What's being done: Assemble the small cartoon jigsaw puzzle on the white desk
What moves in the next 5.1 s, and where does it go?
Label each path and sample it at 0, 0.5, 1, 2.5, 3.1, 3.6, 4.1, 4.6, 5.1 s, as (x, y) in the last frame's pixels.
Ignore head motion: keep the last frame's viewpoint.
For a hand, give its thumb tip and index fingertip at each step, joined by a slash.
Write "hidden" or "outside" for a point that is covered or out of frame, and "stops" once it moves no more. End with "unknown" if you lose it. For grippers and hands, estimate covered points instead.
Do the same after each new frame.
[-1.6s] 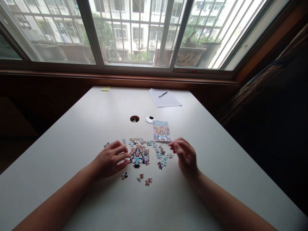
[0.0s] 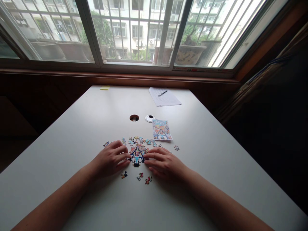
left hand: (129, 161)/(131, 159) (128, 161)/(131, 159) (129, 161)/(131, 158) (128, 160)/(131, 158) (127, 159)/(131, 159) (127, 159)/(131, 159) (127, 158)/(131, 158) (104, 139)/(109, 137) (94, 145)/(95, 145)
right hand: (151, 169)/(144, 164) (151, 168)/(145, 164) (151, 168)/(145, 164) (151, 168)/(145, 164) (151, 168)/(145, 164) (151, 168)/(145, 164) (152, 167)/(145, 163) (158, 158)/(150, 156) (168, 144)/(163, 144)

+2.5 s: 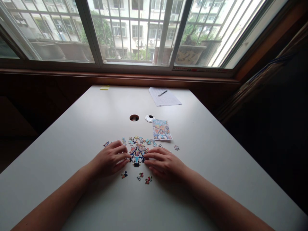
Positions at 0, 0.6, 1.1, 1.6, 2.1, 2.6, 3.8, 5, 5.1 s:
left hand: (128, 160)/(131, 158) (127, 159)/(131, 159) (127, 159)/(131, 159) (127, 158)/(131, 158) (104, 139)/(109, 137) (94, 145)/(95, 145) (103, 148)/(107, 145) stops
right hand: (151, 168)/(145, 164) (152, 168)/(145, 164) (151, 168)/(145, 164) (152, 167)/(145, 163) (158, 158)/(150, 155) (168, 144)/(163, 144) (177, 138)/(172, 137) stops

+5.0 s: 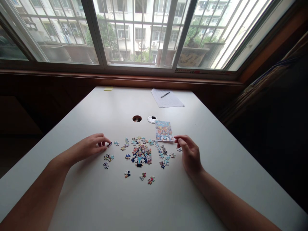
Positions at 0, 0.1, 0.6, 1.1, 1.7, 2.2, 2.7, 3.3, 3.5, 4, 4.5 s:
left hand: (108, 147)/(111, 145) (108, 147)/(111, 145) (108, 147)/(111, 145) (109, 148)/(111, 146) (108, 148)/(111, 145) (107, 148)/(109, 148) (107, 154)/(109, 154) (108, 157)/(110, 157) stops

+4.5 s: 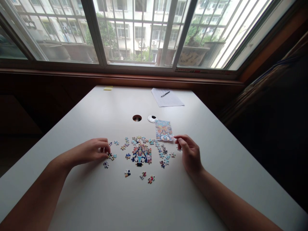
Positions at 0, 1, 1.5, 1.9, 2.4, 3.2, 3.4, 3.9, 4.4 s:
left hand: (109, 156)/(109, 156) (110, 154)/(111, 156) (114, 151)/(116, 152) (108, 138)/(111, 138) (110, 136)/(113, 133) (111, 137)/(113, 133) stops
right hand: (180, 139)/(175, 138) (158, 169)/(152, 168) (154, 184)/(151, 182) (154, 183)/(152, 181) (156, 181)/(153, 180) (162, 184)/(156, 184) (163, 184)/(157, 183) (183, 141)/(176, 136) (176, 141)/(167, 136)

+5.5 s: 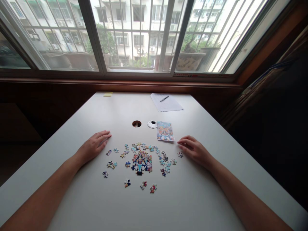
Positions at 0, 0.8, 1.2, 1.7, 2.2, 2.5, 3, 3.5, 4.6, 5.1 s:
grey multicolored puzzle piece: (180, 155) (180, 161) (180, 167) (177, 174) stops
right hand: (181, 146)/(177, 144) (181, 158)/(180, 154) (179, 164)/(177, 156) (176, 171)/(174, 161) (176, 166)/(175, 162) (176, 165)/(175, 162) stops

